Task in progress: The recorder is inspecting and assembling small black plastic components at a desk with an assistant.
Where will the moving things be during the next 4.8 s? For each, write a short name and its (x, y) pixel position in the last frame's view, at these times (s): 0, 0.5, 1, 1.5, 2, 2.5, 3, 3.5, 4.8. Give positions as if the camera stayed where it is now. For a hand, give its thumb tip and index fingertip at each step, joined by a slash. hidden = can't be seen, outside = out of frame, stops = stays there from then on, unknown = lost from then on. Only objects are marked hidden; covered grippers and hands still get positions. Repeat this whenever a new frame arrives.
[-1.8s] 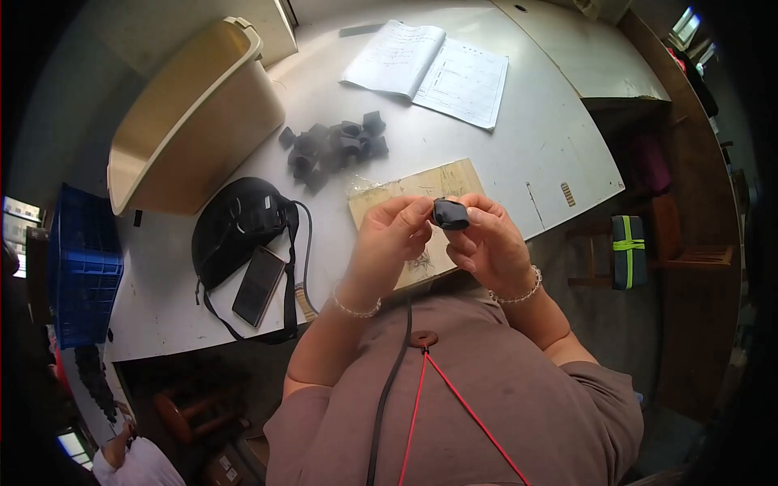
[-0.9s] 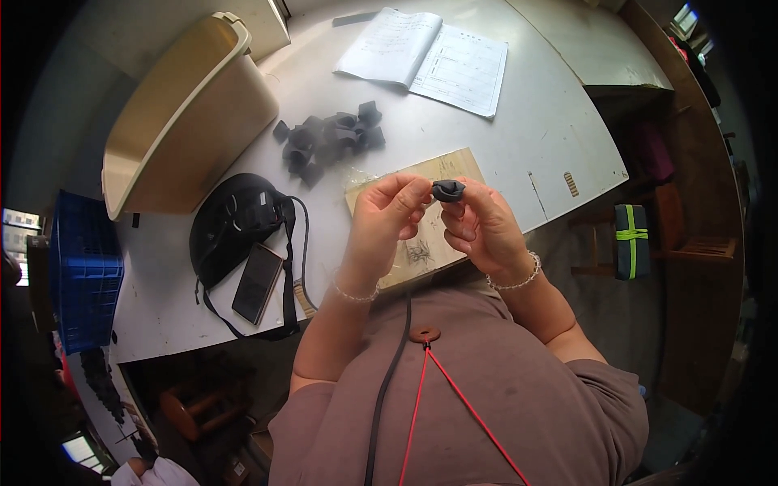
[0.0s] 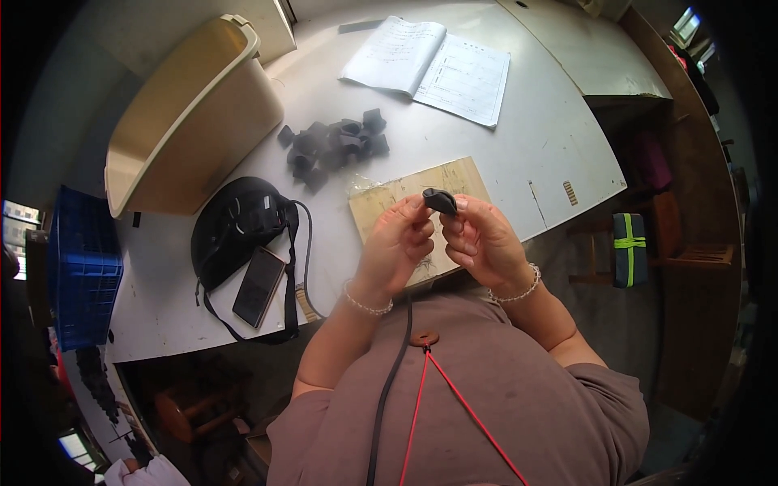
small black fabric loop: (440, 200) (434, 203) (438, 197) (445, 200) (451, 207) (459, 214) (406, 240) (398, 239) (373, 221)
left hand: (414, 199)/(424, 205) (416, 201)/(427, 207) (415, 197)/(425, 202) (417, 196)/(429, 199) (425, 205)/(436, 207) (429, 213)/(437, 213) (403, 247)/(401, 231) (386, 241)/(383, 231) (358, 220)/(361, 215)
right hand: (461, 200)/(454, 213) (458, 201)/(454, 214) (463, 200)/(454, 209) (466, 198)/(453, 203) (463, 201)/(451, 205) (475, 204)/(463, 211) (435, 232)/(423, 239) (417, 228)/(413, 237) (386, 226)/(387, 212)

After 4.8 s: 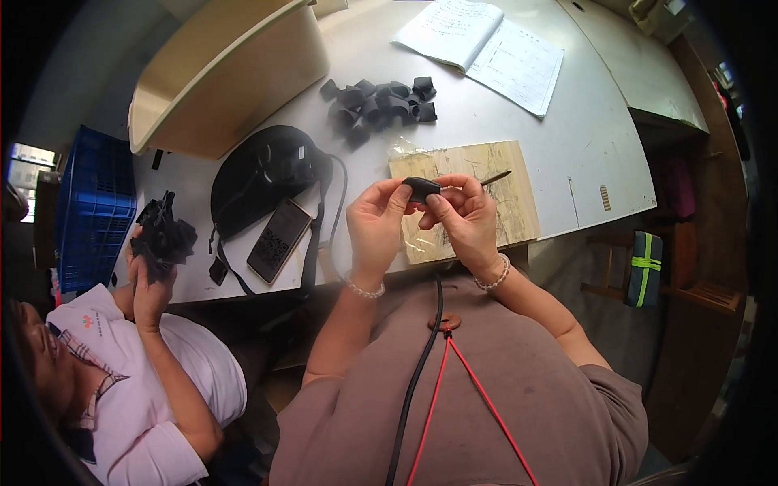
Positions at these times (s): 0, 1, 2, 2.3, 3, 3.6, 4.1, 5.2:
small black fabric loop: (421, 190) hidden hidden hidden hidden hidden hidden (398, 205)
small pile of black fabric loops: (378, 107) (378, 107) (374, 83) (376, 81) (377, 75) (390, 71) stops
left hand: (405, 186)/(408, 182) (384, 180)/(356, 157) (379, 186)/(356, 163) (390, 191)/(371, 167) (400, 212)/(390, 190) (386, 234)/(391, 215) (384, 226)/(393, 227) (396, 213)/(394, 196)
right hand: (433, 197)/(436, 183) (409, 244)/(402, 233) (402, 112)/(416, 76) (410, 131)/(405, 129) (401, 112)/(378, 110) (498, 126)/(481, 120) (520, 245)/(505, 253) (410, 214)/(403, 208)

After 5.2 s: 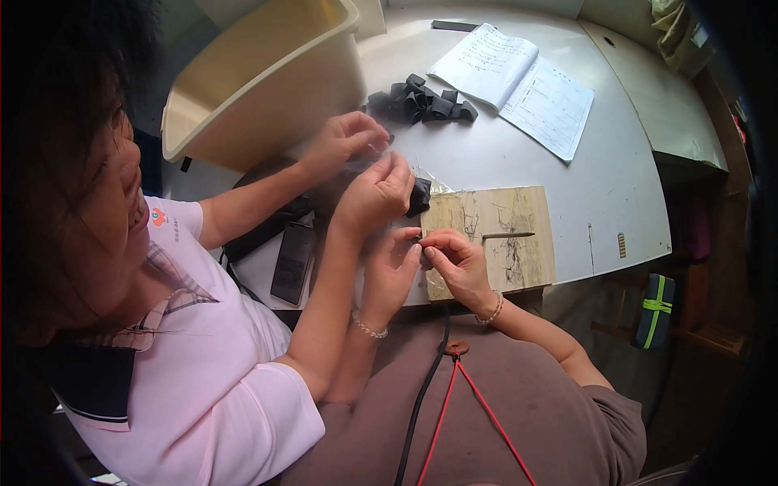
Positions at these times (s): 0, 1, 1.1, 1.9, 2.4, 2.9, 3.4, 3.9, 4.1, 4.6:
small black fabric loop: (419, 242) hidden hidden hidden (527, 218) (524, 225) (515, 229) (516, 221) (520, 217) (514, 225)
left hand: (417, 250)/(417, 233) (443, 176)/(445, 175) (439, 173)/(440, 173) (477, 283)/(485, 276) (509, 200)/(515, 195) (498, 214)/(507, 204) (495, 216)/(502, 213) (388, 336)/(386, 341) (362, 312)/(361, 310) (290, 155)/(285, 158)
right hand: (430, 251)/(425, 246) (432, 231)/(432, 211) (434, 230)/(433, 211) (500, 272)/(489, 290) (546, 225)/(530, 232) (544, 227)/(532, 237) (529, 234)/(515, 243) (531, 227)/(517, 238) (530, 225)/(518, 235) (527, 231)/(521, 243)

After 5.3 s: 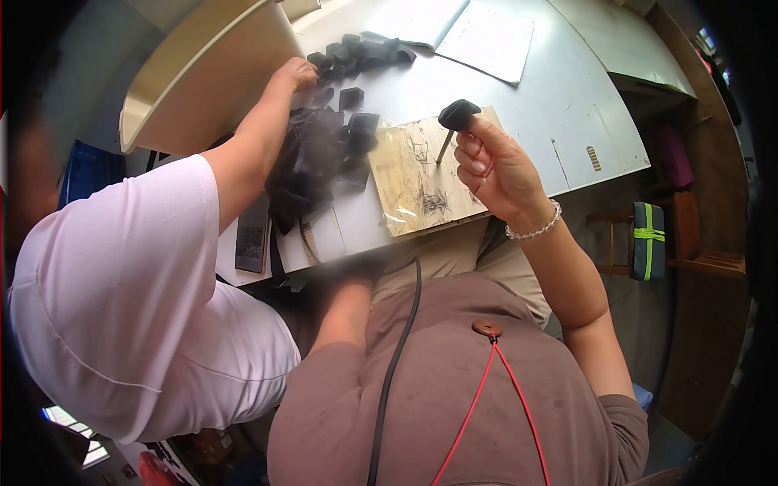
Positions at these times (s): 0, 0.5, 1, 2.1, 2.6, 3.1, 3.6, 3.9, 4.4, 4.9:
small black fabric loop: (458, 115) (454, 120) (466, 131) (461, 134) (456, 135) stops
left hand: (296, 80)/(291, 84) (290, 82)/(285, 79) (349, 309)/(348, 316) (450, 143)/(451, 127) (448, 143)/(451, 132) (449, 145)/(454, 133) (446, 145)/(456, 135) (449, 146)/(456, 134) (450, 145)/(458, 133) (448, 139)/(456, 128)
right hand: (475, 117)/(472, 134) (475, 121)/(474, 137) (482, 128)/(467, 136) (478, 135)/(472, 142) (474, 130)/(467, 140) (476, 133)/(470, 143) (474, 132)/(469, 146) stops

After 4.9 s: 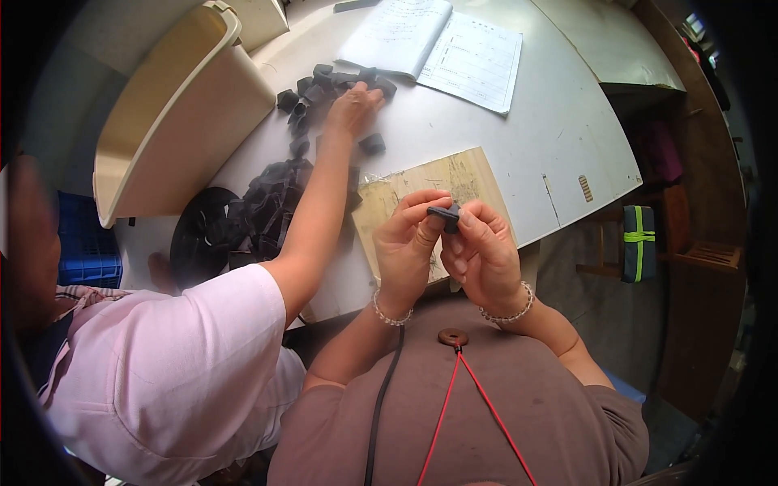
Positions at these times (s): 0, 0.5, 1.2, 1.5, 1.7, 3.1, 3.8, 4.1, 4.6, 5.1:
small black fabric loop: (445, 216) (455, 220) (459, 217) (459, 231) (408, 183) (411, 128) hidden hidden hidden hidden
left hand: (438, 220)/(447, 202) (461, 227)/(458, 202) (464, 223)/(463, 200) (456, 236)/(455, 206) (409, 190)/(419, 163) (359, 185)/(381, 182) (450, 186)/(478, 159) (441, 203)/(453, 190) (438, 207)/(449, 205) (441, 215)/(453, 211)
right hand: (468, 213)/(463, 228) (472, 215)/(462, 223) (470, 215)/(460, 225) (491, 215)/(462, 228) (526, 185)/(504, 184) (420, 127)/(420, 124) (421, 150)/(417, 147) (423, 154)/(418, 152) (421, 160)/(419, 158) (423, 161)/(421, 160)

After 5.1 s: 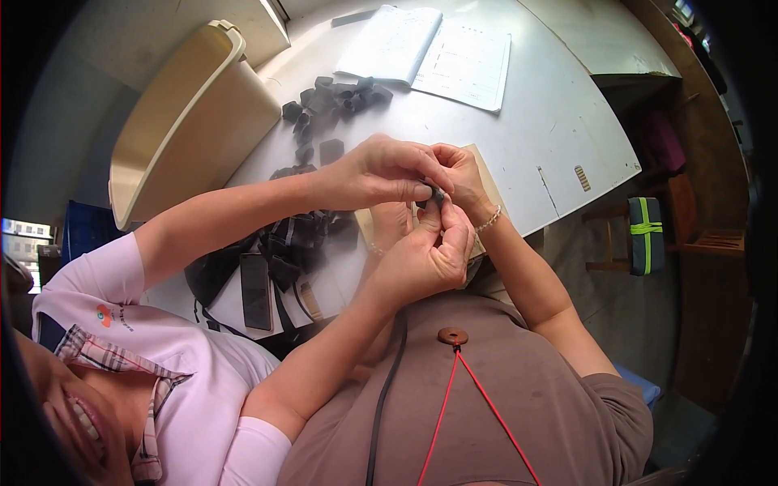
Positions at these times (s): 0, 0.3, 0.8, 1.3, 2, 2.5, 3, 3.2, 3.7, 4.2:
small black fabric loop: hidden hidden hidden (406, 155) (414, 152) (416, 152) (414, 164) (428, 147) (419, 151) (423, 135)
left hand: (431, 201)/(442, 197) (427, 198)/(435, 192) (424, 195)/(432, 190) (321, 187)/(343, 155) (384, 211)/(385, 200) (437, 205)/(451, 213) (433, 182)/(450, 176) (431, 193)/(446, 189) (439, 200)/(443, 199) (395, 176)/(382, 159)
right hand: (419, 160)/(417, 160) (418, 160)/(418, 161) (416, 161)/(416, 162) (420, 154)/(415, 168) (434, 146)/(427, 156) (435, 146)/(429, 161) (433, 150)/(431, 163) (436, 151)/(436, 166) (432, 151)/(436, 165) (443, 130)/(430, 143)

